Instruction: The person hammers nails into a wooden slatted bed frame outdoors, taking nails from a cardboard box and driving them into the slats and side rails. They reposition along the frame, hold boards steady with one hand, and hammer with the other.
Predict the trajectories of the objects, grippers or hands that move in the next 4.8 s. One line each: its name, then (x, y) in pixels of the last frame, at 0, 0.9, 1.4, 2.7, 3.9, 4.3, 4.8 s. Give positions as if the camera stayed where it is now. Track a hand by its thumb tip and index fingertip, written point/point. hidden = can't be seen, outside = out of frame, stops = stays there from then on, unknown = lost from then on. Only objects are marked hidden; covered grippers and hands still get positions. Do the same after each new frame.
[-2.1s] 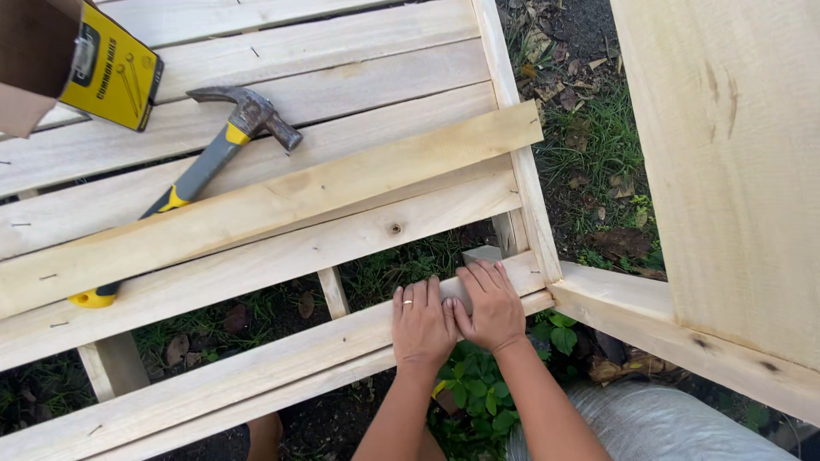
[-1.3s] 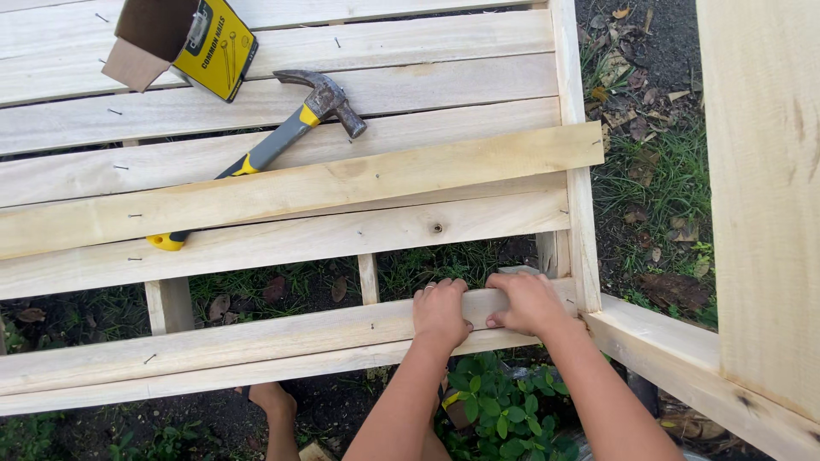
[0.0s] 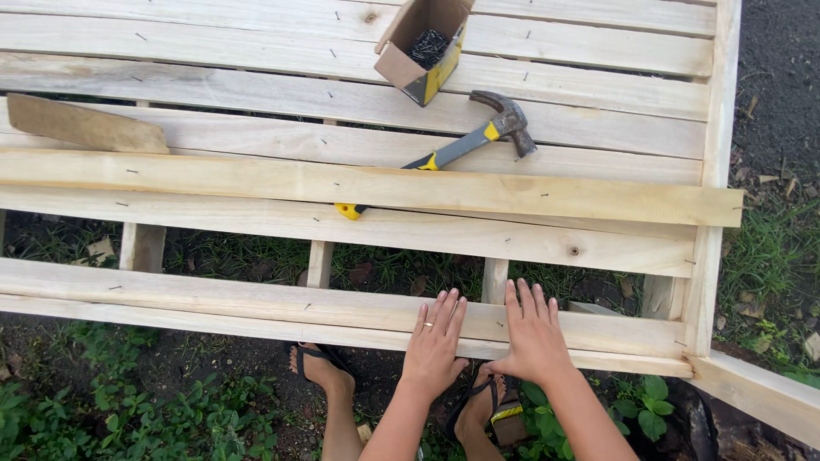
long yellowish wooden slat: (346, 184) (346, 184) (346, 209) (240, 271) (336, 306) (336, 317) (324, 321)
long pale wooden slat: (346, 309) (279, 303) (317, 323) stops
left hand: (463, 363)/(461, 299) (303, 349)/(312, 287) (258, 197)/(268, 138) (249, 254)/(252, 235) (274, 287)/(279, 243) (266, 292)/(281, 251) (281, 313)/(288, 280)
right hand: (484, 368)/(498, 272) (306, 347)/(313, 265) (351, 185)/(335, 129) (337, 258)/(335, 223) (307, 263)/(347, 209) (311, 256)/(339, 200) (324, 262)/(356, 212)

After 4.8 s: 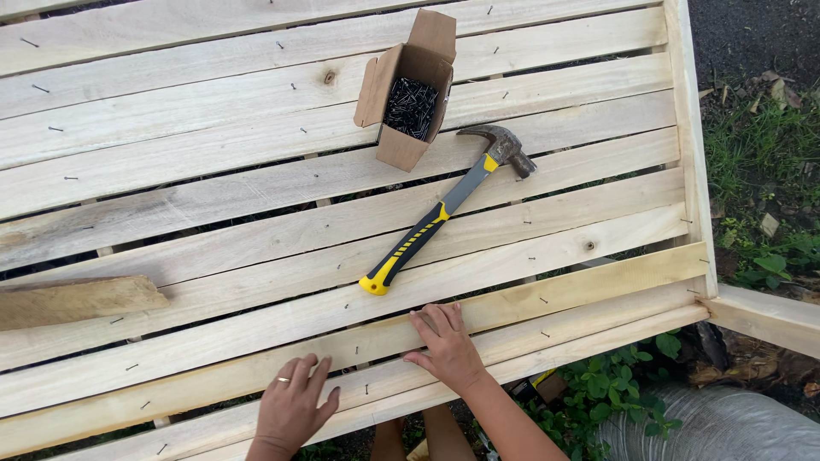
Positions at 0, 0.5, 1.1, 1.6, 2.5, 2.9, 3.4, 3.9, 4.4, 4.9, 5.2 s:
claw hammer with yellow and black handle: (448, 205) (448, 205) (448, 205) (448, 205) (472, 240) (645, 351) (671, 360) (617, 251) (480, 244) (438, 264) (438, 264)
cardboard box of nails: (410, 100) (410, 100) (410, 100) (410, 100) (410, 100) (410, 100) (410, 100) (410, 100) (410, 100) (410, 100) (372, 117)
long yellowish wooden slat: (346, 348) (369, 349) (380, 358) (372, 350) (322, 335) (311, 320) stops
left hand: (335, 388)/(329, 354) (459, 327)/(467, 301) (453, 350)/(459, 307) (451, 352)/(449, 313) (424, 313)/(410, 296) (534, 366)/(530, 345) (573, 326)/(573, 292) (537, 308)/(539, 275) (438, 301)/(432, 272) (331, 336)/(328, 311) (285, 304)/(275, 280)
right hand: (382, 343)/(395, 283) (465, 319)/(479, 258) (478, 333)/(490, 274) (473, 329)/(484, 268) (457, 192)/(472, 206) (659, 308)/(640, 333) (688, 314)/(674, 324) (594, 229)/(615, 211) (454, 215)/(478, 199) (393, 89)/(401, 125) (401, 130)/(400, 125)

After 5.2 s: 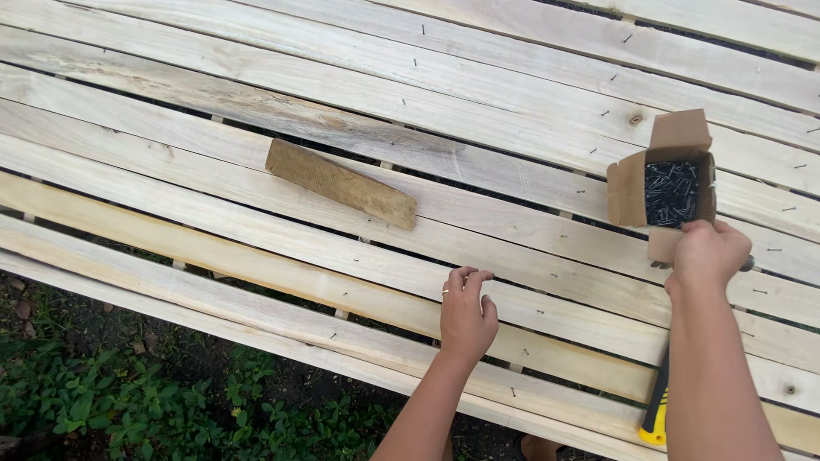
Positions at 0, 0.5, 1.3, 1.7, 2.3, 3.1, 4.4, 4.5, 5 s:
claw hammer with yellow and black handle: (669, 348) (669, 348) (585, 372) (425, 347) (440, 299) (440, 299) (389, 402) (381, 412) (364, 412)
cardboard box of nails: (669, 190) (457, 247) (457, 261) stops
long pale wooden slat: (391, 353) (391, 353) (391, 353) (391, 353) (377, 318) (383, 325) (375, 326) stops
left hand: (485, 298)/(488, 274) (474, 264)/(448, 226) (597, 385)/(575, 327) (349, 349)/(351, 323) (321, 328)/(327, 301) (324, 334)/(330, 320) (330, 330)/(331, 321) stops
right hand: (689, 213)/(684, 207) (525, 272)/(520, 261) (537, 395)/(551, 373) (411, 356)/(422, 338) (382, 327)/(382, 312) (370, 354)/(374, 333) (373, 412)/(381, 405) (366, 418)/(377, 404) (358, 407)/(366, 398)

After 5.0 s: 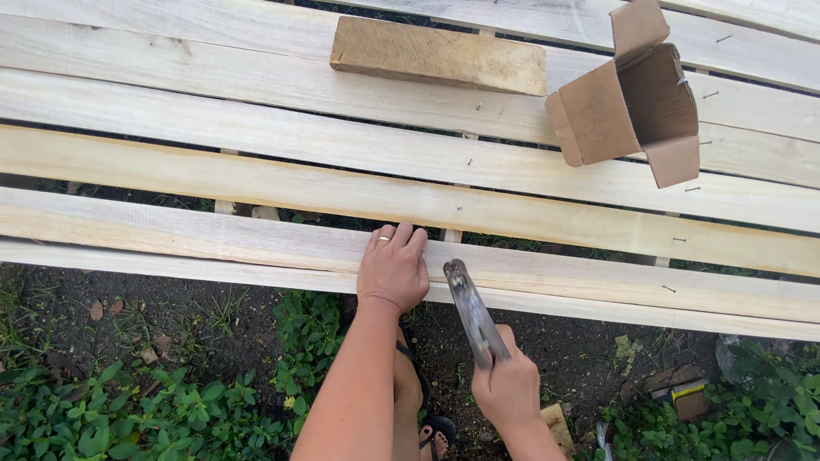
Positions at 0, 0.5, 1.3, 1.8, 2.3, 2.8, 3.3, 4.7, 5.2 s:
claw hammer with yellow and black handle: (484, 339) (486, 299) (483, 305) (524, 318) (504, 296) (428, 283) (348, 179) (338, 151) (338, 151)
long pale wooden slat: (438, 260) (439, 262) (433, 261) (440, 265) (440, 265) (440, 265) (440, 265) (299, 253) (318, 282)
left hand: (421, 259)/(422, 243) (419, 259)/(419, 242) (416, 258)/(418, 243) (403, 269)/(412, 241) (398, 261)/(390, 237) (257, 248)/(250, 225) (188, 228)/(187, 196) (204, 239)/(194, 208) (139, 194)/(105, 206)
right hand: (485, 331)/(487, 323) (478, 322)/(483, 320) (474, 312)/(483, 312) (519, 312)/(528, 317) (487, 307)/(491, 300) (416, 299)/(422, 290) (298, 158)/(315, 140) (260, 239)/(276, 217) (258, 244)/(268, 217)

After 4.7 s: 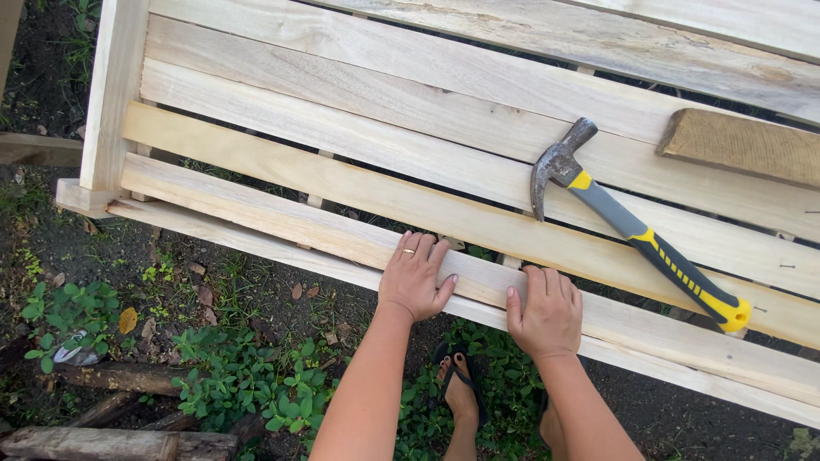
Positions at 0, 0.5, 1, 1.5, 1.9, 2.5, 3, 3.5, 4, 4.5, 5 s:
claw hammer with yellow and black handle: (633, 229) (633, 229) (629, 240) (607, 175) (395, 204) (222, 170) (229, 179) (223, 167) (219, 164) (222, 161) (230, 168)
long yellowish wooden slat: (448, 214) (448, 214) (459, 234) (465, 152) (172, 18) stops
long pale wooden slat: (468, 275) (472, 302) (442, 306) (442, 306) (442, 306) (442, 306) (442, 306) (442, 306) (275, 210) (269, 211) (267, 208)
left hand: (453, 276)/(442, 244) (406, 227)/(369, 229) (366, 217)/(373, 228) (385, 179)/(385, 180) (328, 203)/(321, 195) (122, 171)/(129, 173) (145, 179)/(144, 163) (145, 196)/(139, 226) (201, 183)/(184, 216) (194, 184)/(178, 211) (189, 183)/(179, 210)
right hand: (512, 289)/(527, 270) (513, 295)/(524, 270) (581, 231)/(615, 212) (592, 193)/(599, 200) (376, 202)/(388, 199) (206, 157)/(218, 162) (212, 172)/(227, 172) (210, 163)/(223, 164) (205, 161)/(220, 164) (209, 164)/(225, 162) (220, 163)/(232, 162)

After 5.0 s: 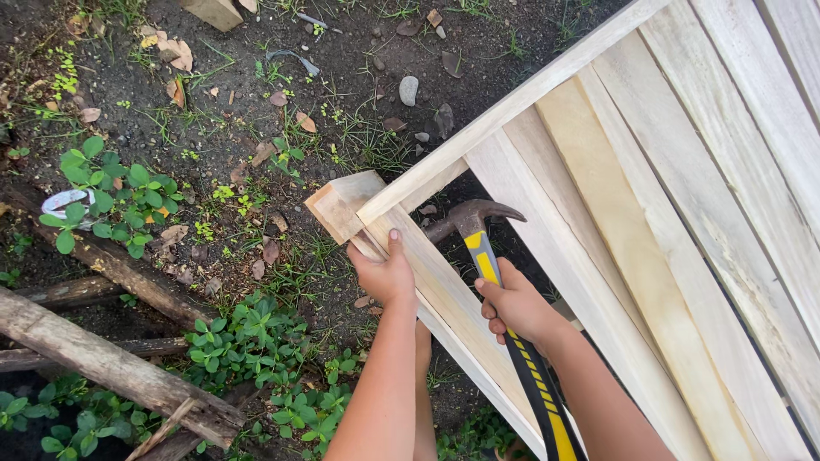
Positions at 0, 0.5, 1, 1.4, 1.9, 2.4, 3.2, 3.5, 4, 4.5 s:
claw hammer with yellow and black handle: (509, 325) (536, 309) (511, 327) (511, 315) (509, 319) outside outside outside outside outside
long pale wooden slat: (461, 314) (470, 319) (461, 310) (471, 323) (478, 352) (440, 368) stops
left hand: (395, 228)/(355, 231) (391, 228)/(359, 229) (378, 234)/(358, 233) (391, 223)/(360, 228) (387, 227)/(345, 232) (521, 324)/(516, 305) outside outside outside outside
right hand: (477, 282)/(483, 283) (499, 258)/(504, 259) (482, 275)/(487, 279) (469, 275)/(478, 274) (488, 322)/(500, 305) (621, 459)/(627, 459) outside outside outside outside

